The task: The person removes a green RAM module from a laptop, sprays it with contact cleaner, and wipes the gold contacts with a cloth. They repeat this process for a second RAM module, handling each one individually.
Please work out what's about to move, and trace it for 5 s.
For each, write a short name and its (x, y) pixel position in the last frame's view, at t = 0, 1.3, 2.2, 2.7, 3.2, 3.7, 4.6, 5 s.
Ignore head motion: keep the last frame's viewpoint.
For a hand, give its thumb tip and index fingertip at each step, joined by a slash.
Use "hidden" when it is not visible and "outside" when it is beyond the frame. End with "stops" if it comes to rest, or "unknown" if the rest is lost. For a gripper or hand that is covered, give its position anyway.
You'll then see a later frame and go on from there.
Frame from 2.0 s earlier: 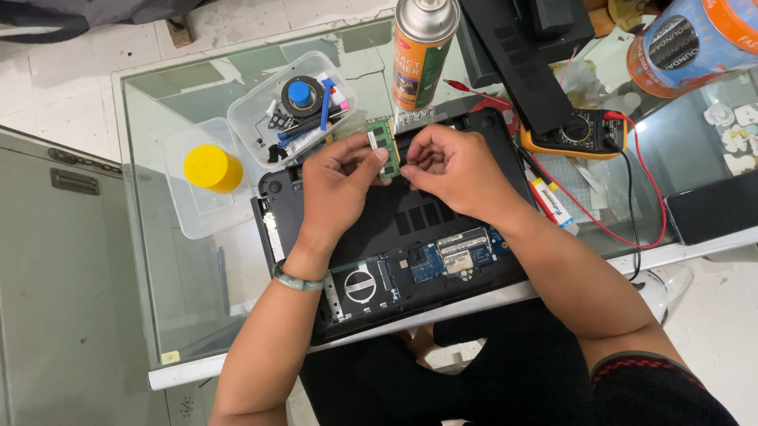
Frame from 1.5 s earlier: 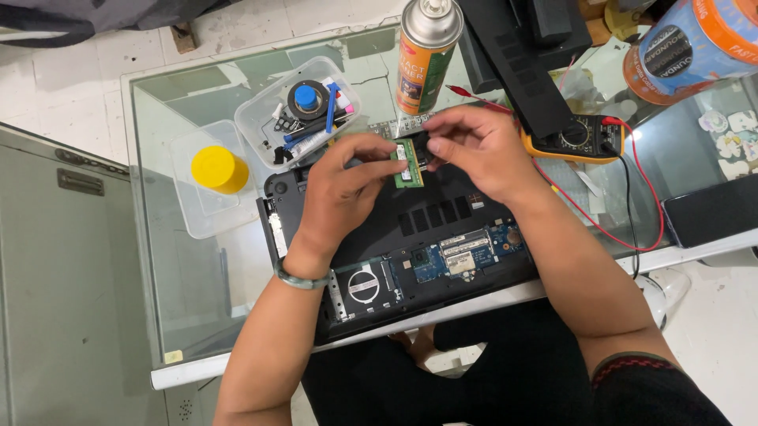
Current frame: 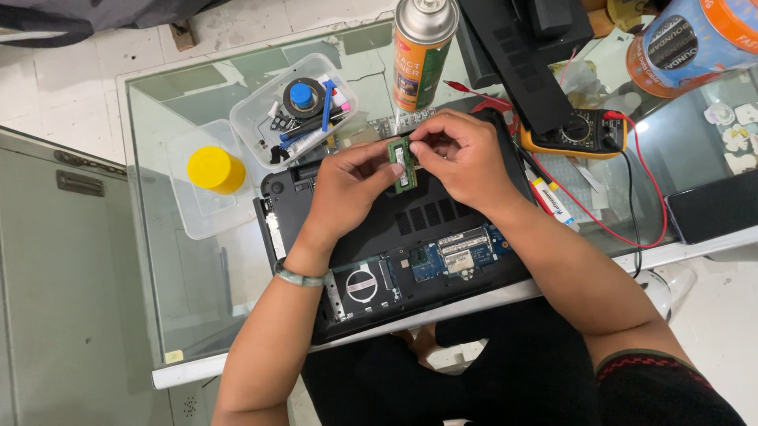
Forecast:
green RAM module with white label: (403, 164) (406, 170) (402, 167) (415, 177) (397, 159) (399, 163) (400, 165) (384, 151)
left hand: (400, 168)/(395, 140) (404, 170)/(400, 143) (399, 167)/(396, 142) (410, 180)/(410, 153) (393, 160)/(387, 134) (397, 165)/(392, 139) (396, 167)/(394, 139) (378, 153)/(373, 126)
right hand: (416, 142)/(415, 135) (416, 141)/(418, 131) (416, 140)/(417, 133) (422, 132)/(421, 125) (413, 142)/(411, 136) (413, 147)/(412, 140) (413, 147)/(412, 141) (406, 171)/(406, 164)

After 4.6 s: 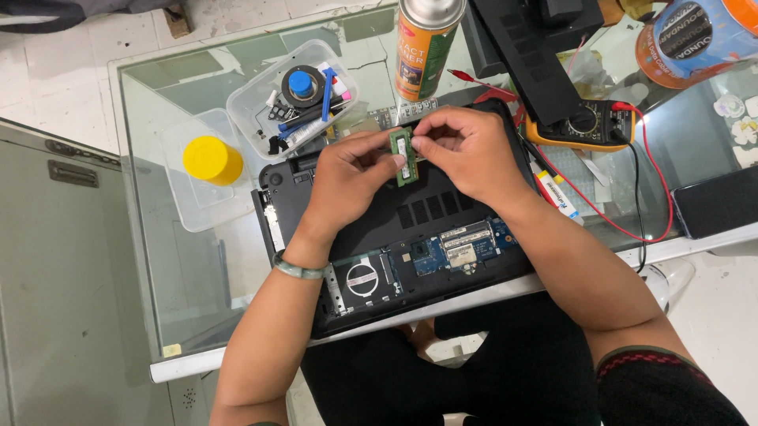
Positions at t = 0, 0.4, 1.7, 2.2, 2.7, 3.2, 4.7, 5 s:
green RAM module with white label: (404, 157) (388, 143) (407, 158) (399, 152) (410, 165) (410, 166) (402, 153) (403, 155)
left hand: (399, 159)/(397, 130) (381, 144)/(376, 117) (394, 149)/(400, 132) (386, 144)/(391, 130) (395, 152)/(403, 136) (398, 152)/(406, 140) (390, 146)/(395, 132) (387, 147)/(392, 134)
right hand: (417, 138)/(417, 132) (410, 163)/(410, 156) (413, 140)/(407, 143) (407, 149)/(402, 153) (411, 138)/(408, 139) (410, 133)/(409, 134) (409, 141)/(414, 142) (423, 126)/(423, 132)

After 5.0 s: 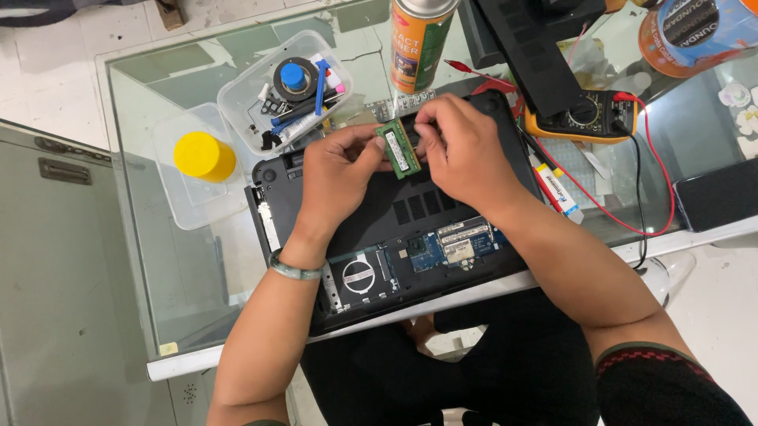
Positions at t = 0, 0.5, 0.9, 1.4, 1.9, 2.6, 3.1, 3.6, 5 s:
green RAM module with white label: (399, 149) (392, 141) (391, 138) (408, 146) (390, 130) (404, 142) (397, 136) (401, 141) (403, 144)
left hand: (383, 142)/(387, 128) (373, 136)/(377, 124) (372, 136)/(374, 116) (393, 146)/(404, 140) (399, 141)/(395, 121) (406, 158)/(402, 139) (402, 151)/(398, 131) (396, 149)/(398, 123) (407, 160)/(405, 129)
right hand: (420, 120)/(420, 126) (419, 130)/(420, 129) (412, 142)/(413, 143) (421, 114)/(422, 115) (407, 130)/(410, 127) (414, 122)/(418, 119) (408, 138)/(408, 140) (409, 136)/(412, 120) (404, 134)/(403, 135)

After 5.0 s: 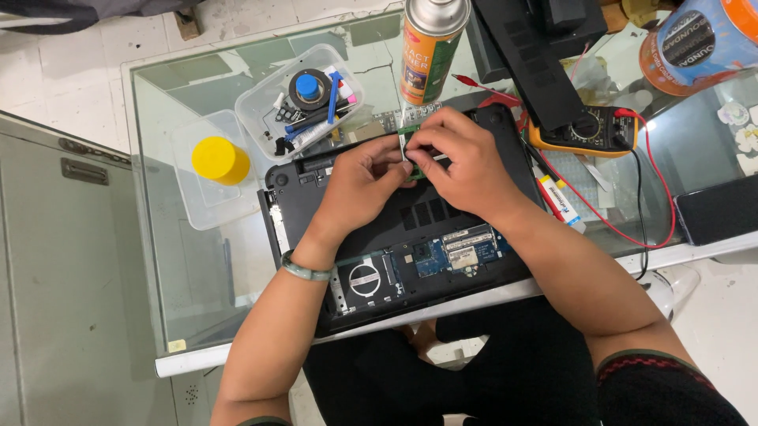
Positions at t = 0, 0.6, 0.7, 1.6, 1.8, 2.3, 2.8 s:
green RAM module with white label: (411, 153) (413, 153) (413, 154) (417, 164) (415, 158) (419, 172) hidden
left hand: (414, 168)/(413, 139) (416, 168)/(415, 139) (416, 169)/(415, 141) (413, 176)/(414, 148) (408, 168)/(417, 148) (415, 175)/(412, 155) (416, 179)/(433, 148)
right hand: (412, 143)/(411, 144) (422, 140)/(424, 139) (417, 144)/(418, 143) (419, 138)/(424, 138) (443, 117)/(445, 119) (476, 104)/(461, 105) (435, 167)/(428, 158)

